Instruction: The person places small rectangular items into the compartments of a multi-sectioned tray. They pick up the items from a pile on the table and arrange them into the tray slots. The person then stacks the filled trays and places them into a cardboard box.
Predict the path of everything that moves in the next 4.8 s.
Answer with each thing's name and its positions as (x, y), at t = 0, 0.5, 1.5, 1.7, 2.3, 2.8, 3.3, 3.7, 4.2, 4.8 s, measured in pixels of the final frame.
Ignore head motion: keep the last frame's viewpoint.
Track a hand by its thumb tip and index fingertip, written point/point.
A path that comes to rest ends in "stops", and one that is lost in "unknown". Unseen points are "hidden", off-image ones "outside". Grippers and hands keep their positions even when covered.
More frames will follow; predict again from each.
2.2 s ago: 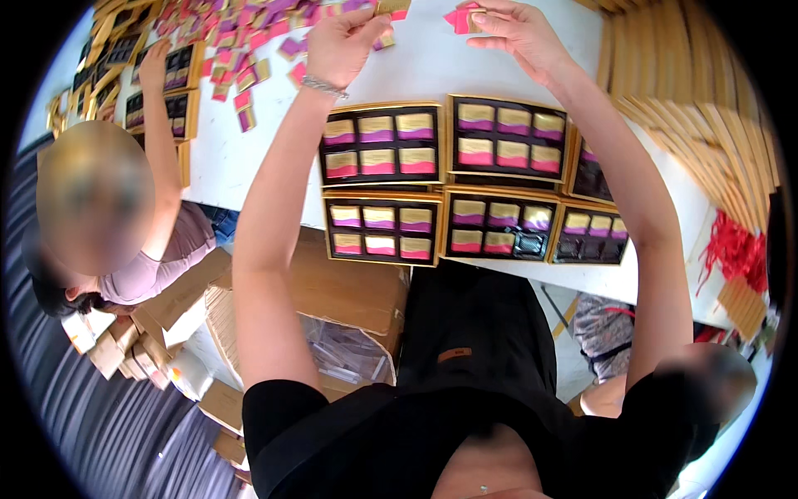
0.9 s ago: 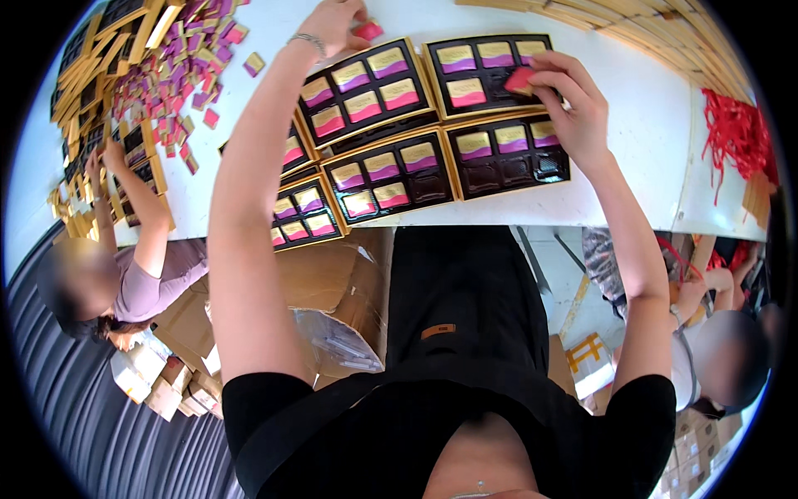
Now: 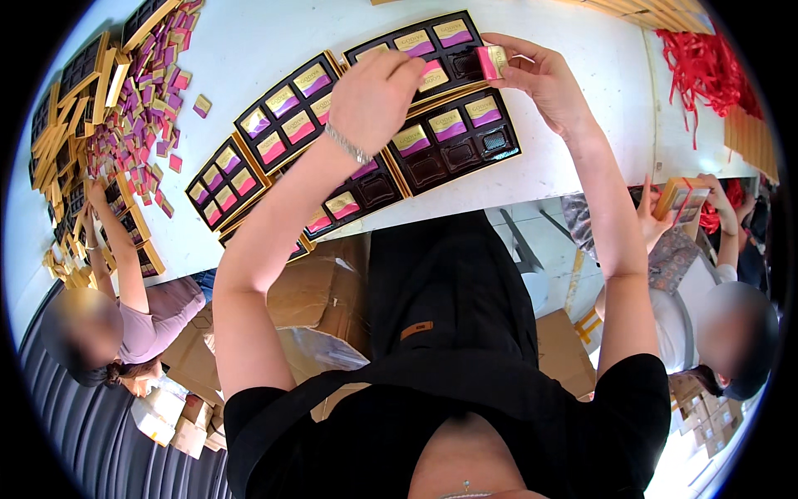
pink and gold wrapped chocolate: (491, 62) (471, 60) hidden hidden hidden hidden hidden hidden hidden (464, 61)
pink and gold wrapped chocolate: hidden hidden (452, 52) (420, 69) (423, 69) stops
pink and gold wrapped chocolate: hidden hidden hidden hidden hidden hidden (206, 60) (239, 50) (367, 62) (428, 156)
pink and gold wrapped chocolate: hidden hidden hidden hidden hidden hidden (189, 116) (218, 126) (272, 145) (371, 187)
left hand: (422, 82)/(421, 64) (423, 87)/(434, 64) (429, 57)/(435, 42) (394, 61)/(389, 30) (410, 80)/(405, 25) (200, 118)/(177, 110) (202, 118)/(183, 102) (202, 88)/(191, 90) (212, 129)/(204, 122) (362, 207)/(366, 196)
right hand: (496, 65)/(480, 41) (474, 46)/(460, 44) (456, 67)/(445, 44) (437, 79)/(430, 61) (457, 97)/(433, 73) (311, 21)/(285, 14) (212, 63)/(191, 66) (226, 51)/(219, 47) (375, 55)/(363, 34) (438, 161)/(433, 143)

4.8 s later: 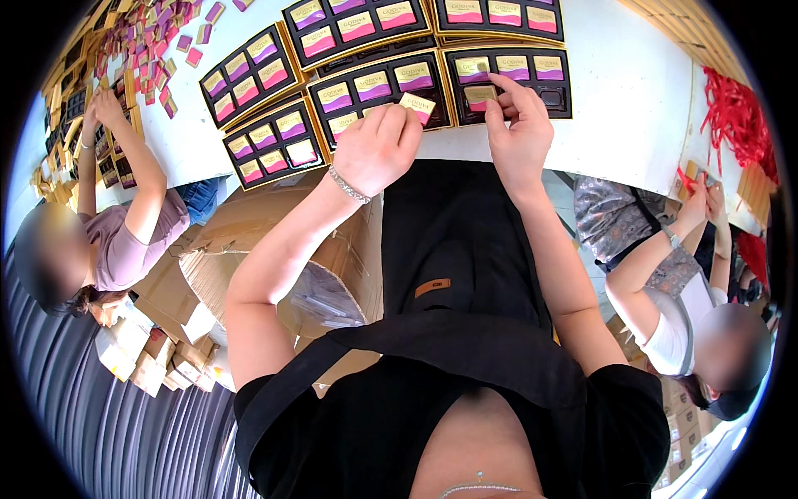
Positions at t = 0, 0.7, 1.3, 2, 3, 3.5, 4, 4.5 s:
pink and gold wrapped chocolate: hidden (451, 109) (520, 95) (511, 101) stops
pink and gold wrapped chocolate: hidden hidden hidden hidden (495, 131) (561, 108) hidden hidden
left hand: (400, 128)/(409, 115) (433, 110)/(441, 95) (469, 131)/(487, 101) (225, 6)/(205, 9) (464, 101)/(472, 96) (458, 101)/(437, 87) (296, 252)/(290, 254) (365, 218)/(330, 203)
right hand: (490, 102)/(491, 83) (467, 121)/(464, 102) (513, 115)/(521, 103) (509, 135)/(521, 96) (503, 118)/(505, 80) (552, 100)/(554, 100) (531, 117)/(546, 75) (402, 221)/(370, 185)

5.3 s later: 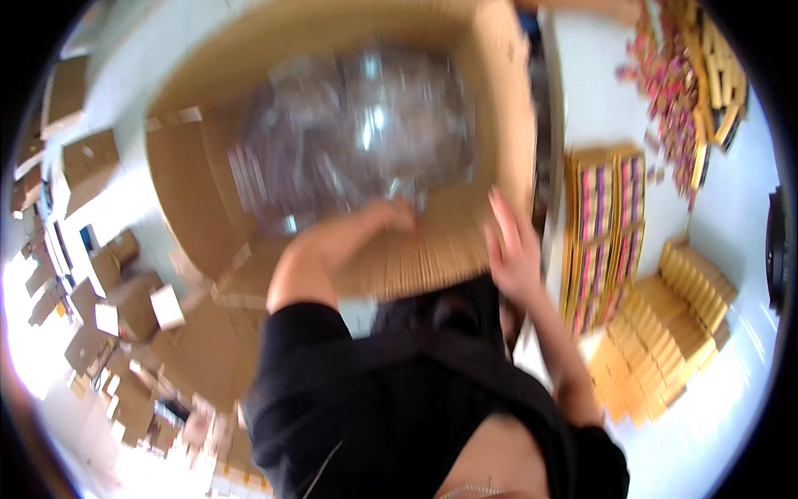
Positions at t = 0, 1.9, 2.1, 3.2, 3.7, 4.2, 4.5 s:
clear plastic lid: hidden (586, 367) (635, 294) (627, 263) stops
clear plastic lid: hidden (669, 236) (678, 220) hidden (686, 215) (638, 193) (639, 197)
left hand: (412, 235)/(415, 210) (657, 155)/(641, 144) (679, 205)/(688, 199) (600, 236)/(633, 241) (649, 143)/(658, 130) (630, 140)/(619, 132) (629, 149)/(622, 140)
right hand: (492, 231)/(493, 198) (559, 397)/(571, 358) (597, 312)/(639, 308) (632, 256)/(657, 243) (665, 215)/(697, 204) (606, 181)/(645, 179) (603, 187)/(643, 179)

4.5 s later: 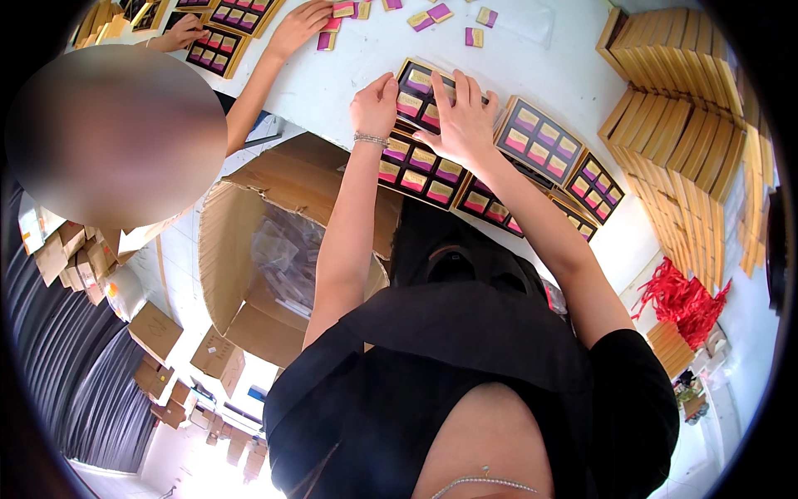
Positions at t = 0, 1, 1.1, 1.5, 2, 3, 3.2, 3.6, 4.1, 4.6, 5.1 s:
gold six-compartment chocolate tray: (418, 171) (418, 171) (418, 171) (418, 171) (404, 154) (405, 162) stops
gold six-compartment chocolate tray: (493, 207) (493, 207) (493, 207) (493, 207) (493, 207) (493, 207) (493, 207) (493, 207) (493, 207) (493, 207) (491, 190)
clear plastic lid: (519, 25) (521, 30) (519, 31) (406, 171) (402, 155) (405, 162) stops
clear plastic lid: hidden hidden hidden hidden hidden (371, 209) (356, 209) (337, 218) (559, 133) (556, 220) (551, 222)
pink and gold wrapped chocolate: (518, 222) (518, 222) (518, 222) (518, 222) (518, 222) (518, 222) (518, 222) (518, 222) (518, 222) (518, 222) (506, 210)
left hand: (393, 80)/(391, 74) (370, 90)/(363, 81) (352, 113)/(349, 105) (350, 146)/(364, 144) (378, 150)/(373, 142) (365, 207)/(362, 215) (364, 214)/(362, 218) (265, 275)/(265, 264) outside (479, 219)/(504, 172) (468, 207)/(506, 176)
right hand: (421, 131)/(435, 75) (482, 42)/outside (512, 43)/outside (423, 209)/(430, 149) (412, 189)/(417, 139) (424, 185)/(428, 136) (421, 185)/(425, 135) (382, 267)/(330, 231) (541, 172)/(594, 135) (533, 241)/(583, 211) (543, 248)/(579, 211)

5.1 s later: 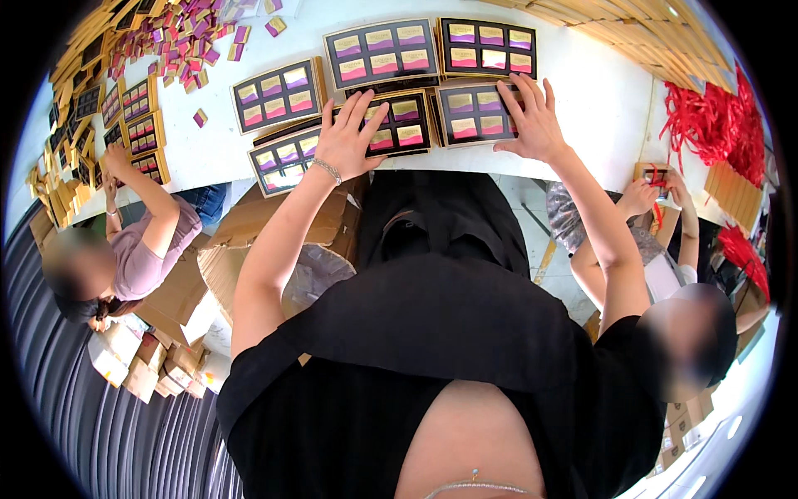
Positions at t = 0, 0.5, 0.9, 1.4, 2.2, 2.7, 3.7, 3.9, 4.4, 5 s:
gold six-compartment chocolate tray: (487, 49) (487, 49) (487, 49) (487, 49) (487, 49) (487, 49) (487, 49) (487, 52) (474, 48) (461, 58)
gold six-compartment chocolate tray: (387, 126) (381, 128) (381, 128) (381, 128) (389, 132) (371, 57) stops
clear plastic lid: hidden outside (228, 19) (376, 131) (387, 132) (370, 58) stops
clear plastic lid: hidden hidden hidden (291, 159) (290, 161) (261, 104) (493, 42) (487, 52) (475, 48) (462, 58)
pink and gold wrapped chocolate: (494, 59) (494, 59) (494, 59) (494, 59) (494, 59) (494, 59) (490, 62) (489, 63) (483, 60) (477, 66)
left hand: (383, 155)/(388, 104) (269, 5)/(228, 10) (242, 18)/outside (343, 172)/(305, 131) (318, 163)/(289, 133) (287, 96)/(240, 76) (491, 97)/(518, 24) (439, 55)/outside (417, 67)/(400, 18) (414, 72)/(399, 21)
right hand: (497, 146)/(500, 83) (494, 154)/(503, 89) (472, 144)/(500, 62) (418, 159)/(372, 114) (416, 158)/(370, 116) (410, 86)/(357, 40) (520, 106)/(528, 29) (526, 84)/(516, 19) (509, 78)/(486, 16) (504, 84)/(473, 23)

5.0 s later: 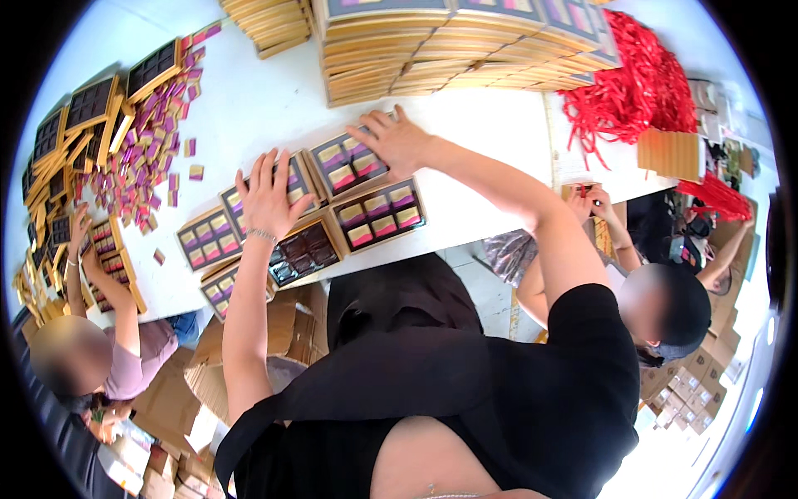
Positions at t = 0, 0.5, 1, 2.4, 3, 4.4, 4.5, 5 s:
gold six-compartment chocolate tray: (349, 163) (381, 219) (334, 212) (235, 216) (253, 242) (180, 243) (186, 244) (182, 285)
gold six-compartment chocolate tray: (379, 215) (351, 200) (315, 182) (251, 220) (254, 230) hidden hidden hidden
clear plastic lid: (349, 163) (382, 218) (334, 212) (234, 220) (253, 245) (177, 250) (182, 249) (176, 293)
pink and gold wrapped chocolate: hidden hidden (372, 221) (251, 240) (283, 263) (203, 247) (205, 249) (209, 297)
pink and gold wrapped chocolate: (365, 165) (399, 228) (343, 228) (228, 227) (254, 254) (180, 253) (187, 255) (185, 299)
left hand: (310, 194)/(285, 152) (315, 238)/(306, 229) (313, 228)/(274, 206) (204, 216)/(226, 199) (218, 243)/(235, 220) (183, 258)/(195, 240) (177, 276)/(201, 251) (172, 349)/(171, 292)
right hand: (393, 173)/(350, 127) (416, 232)/(384, 180) (369, 197)/(368, 168) (210, 227)/(239, 190) (250, 245)/(267, 186) (154, 235)/(176, 232) (160, 230)/(179, 226) (143, 277)/(172, 275)

